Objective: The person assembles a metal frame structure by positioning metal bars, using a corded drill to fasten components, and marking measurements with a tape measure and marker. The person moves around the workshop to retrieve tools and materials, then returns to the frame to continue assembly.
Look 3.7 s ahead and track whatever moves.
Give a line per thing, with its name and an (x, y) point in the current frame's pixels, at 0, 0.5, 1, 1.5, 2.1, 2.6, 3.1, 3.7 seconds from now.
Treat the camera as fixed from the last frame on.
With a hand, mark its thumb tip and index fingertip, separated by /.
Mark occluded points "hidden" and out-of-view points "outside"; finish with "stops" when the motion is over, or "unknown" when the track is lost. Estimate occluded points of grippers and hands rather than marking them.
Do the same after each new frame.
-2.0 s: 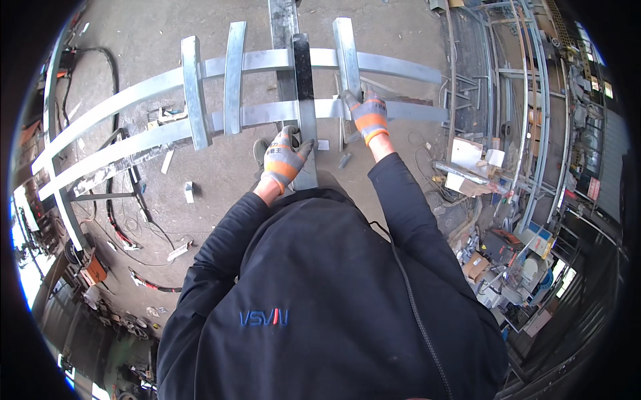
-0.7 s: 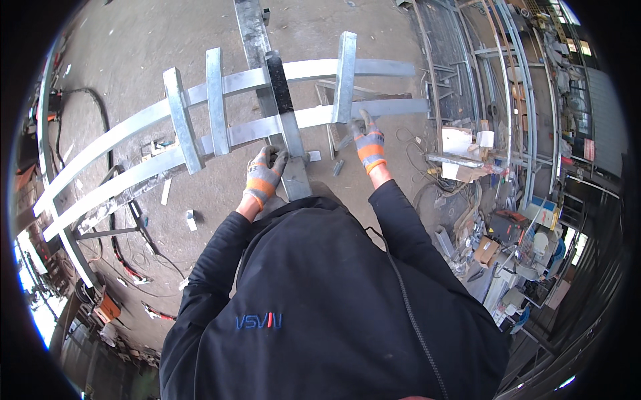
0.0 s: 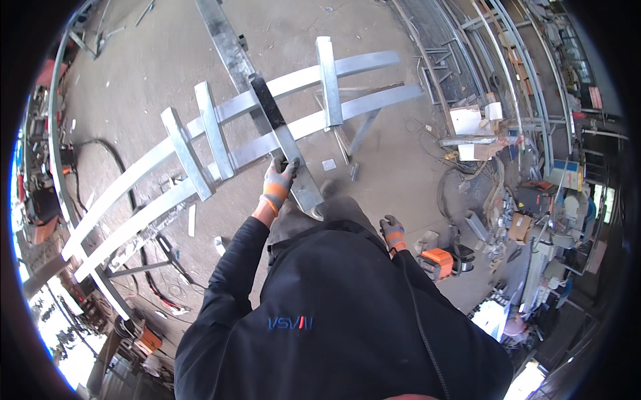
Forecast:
left hand: (296, 160)/(292, 159) (351, 181)/(350, 183) (440, 156)/(435, 153) (475, 59)/(467, 54) (369, 2)/(365, 3) outside outside unknown
right hand: (380, 219)/(383, 214) (409, 210)/(409, 206) (431, 224)/(427, 226) (460, 140)/(459, 142) (421, 17)/(420, 20) outside outside outside

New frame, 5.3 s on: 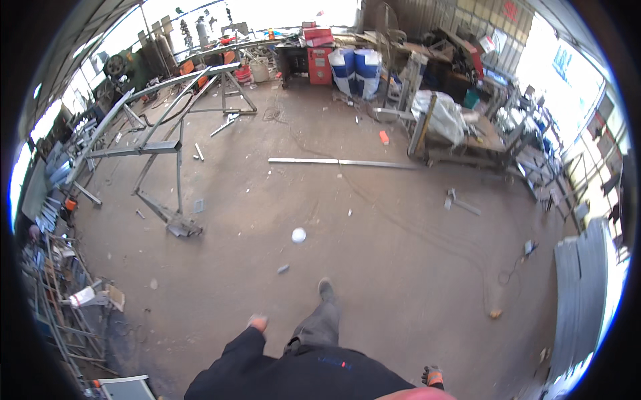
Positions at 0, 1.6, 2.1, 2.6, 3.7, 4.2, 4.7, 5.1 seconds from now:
teal corded drill: hidden (292, 32) (292, 32) (293, 36) (269, 31) (261, 32) stops
left hand: (268, 321)/(266, 323) (271, 54)/(270, 54) (265, 66)/(265, 69) (255, 50)/(254, 52) (267, 29)/(265, 32) (262, 32)/(262, 36) stops
right hand: (425, 364)/(426, 364) (317, 68)/(319, 71) (291, 35)/(297, 35) (291, 35)/(301, 35) (269, 27)/(270, 34) (264, 31)/(265, 34) stops

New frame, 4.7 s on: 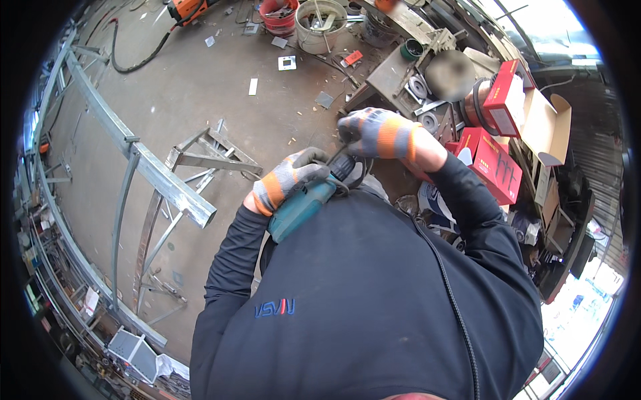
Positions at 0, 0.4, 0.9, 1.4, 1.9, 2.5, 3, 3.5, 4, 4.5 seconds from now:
teal corded drill: (311, 196) (315, 195) (315, 193) (308, 160) (317, 150) (318, 146) (346, 157) (329, 122) (329, 142) (343, 152)
left hand: (320, 174)/(328, 159) (327, 179)/(331, 164) (337, 200)/(331, 194) (335, 179)/(330, 162) (342, 177)/(342, 166) (339, 164)/(337, 155) (345, 169)/(343, 154) (353, 145)/(348, 139) (346, 145)/(336, 139) (353, 159)/(340, 147)
right hand: (349, 148)/(344, 141) (363, 162)/(345, 139) (347, 191)/(343, 169) (339, 193)/(346, 194) (343, 192)/(349, 192) (349, 177)/(352, 169) (379, 172)/(378, 166) (374, 157)/(379, 168) (365, 135)/(365, 135) (384, 127)/(376, 123)

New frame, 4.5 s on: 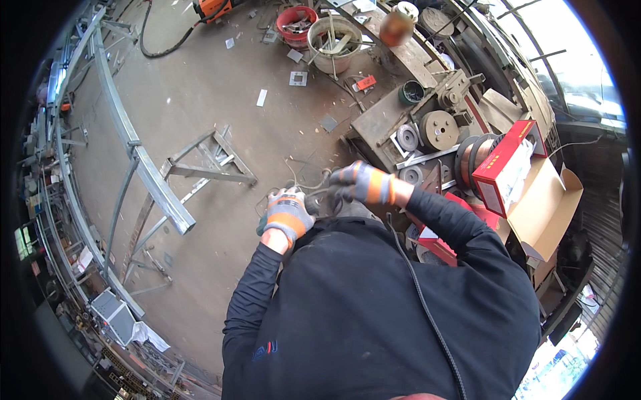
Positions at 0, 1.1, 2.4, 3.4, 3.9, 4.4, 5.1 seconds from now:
teal corded drill: (298, 208) (255, 329) (133, 345) (67, 274) (46, 225) (35, 186) (34, 146)
left hand: (309, 215)/(301, 199) (259, 331)/(258, 328) (138, 344)/(135, 341) (66, 277)/(65, 274) (46, 227)/(45, 224) (36, 186)/(35, 185) (34, 145)/(34, 146)
right hand: (338, 195)/(334, 187) (255, 261)/(249, 254) (130, 351)/(128, 346) (67, 271)/(67, 267) (45, 224)/(46, 223) (32, 171)/(32, 172) (33, 131)/(34, 132)

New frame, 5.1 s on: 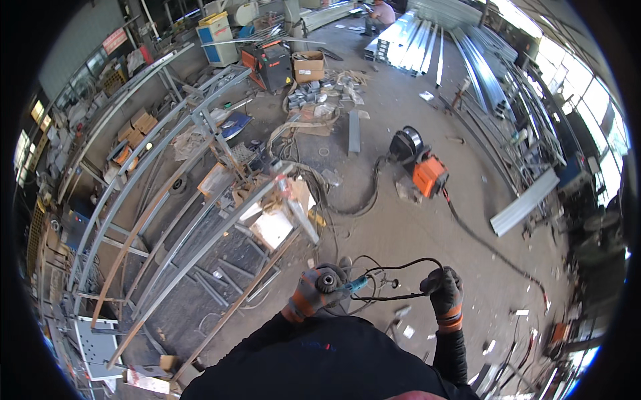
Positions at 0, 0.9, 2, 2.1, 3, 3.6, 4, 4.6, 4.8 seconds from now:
teal corded drill: (337, 284) (318, 50) (240, 25) (238, 25) (214, 30) stops
left hand: (346, 294)/(339, 286) (323, 52)/(318, 50) (243, 25)/(241, 24) (240, 25)/(238, 24) (214, 30)/(214, 29) stops
right hand: (447, 273)/(433, 278) (336, 43)/(333, 44) (248, 21)/(245, 22) (248, 20)/(245, 21) (229, 33)/(231, 34) (238, 43)/(242, 42) (239, 42)/(243, 42) (240, 39)/(240, 41) (238, 38)/(238, 40)

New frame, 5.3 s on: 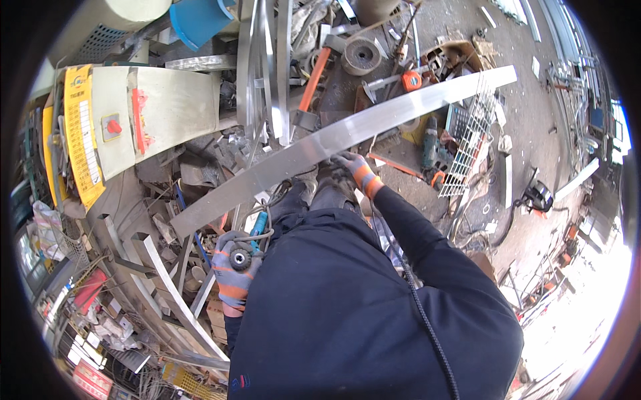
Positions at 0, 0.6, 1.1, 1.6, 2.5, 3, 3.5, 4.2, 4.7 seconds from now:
teal corded drill: (248, 245) (221, 227) (201, 211) (195, 211) (193, 211) (197, 207) (191, 208) (209, 217) (251, 238)
thin drill bit: hidden hidden (80, 192) (80, 192) (80, 192) (74, 195) (67, 198) (132, 208) (240, 259)
left hand: (258, 256)/(247, 250) (230, 231)/(219, 221) (205, 221)/(204, 206) (196, 223)/(199, 201) (194, 223)/(196, 206) (198, 220)/(200, 202) (192, 218)/(194, 203) (212, 229)/(211, 213) (259, 253)/(256, 236)
right hand: (334, 156)/(330, 156) (271, 135)/(270, 127) (64, 163)/(52, 159) (86, 185)/(83, 179) (83, 130)/(65, 118) (90, 188)/(85, 178) (76, 197)/(65, 193) (129, 195)/(134, 180) (248, 278)/(240, 213)

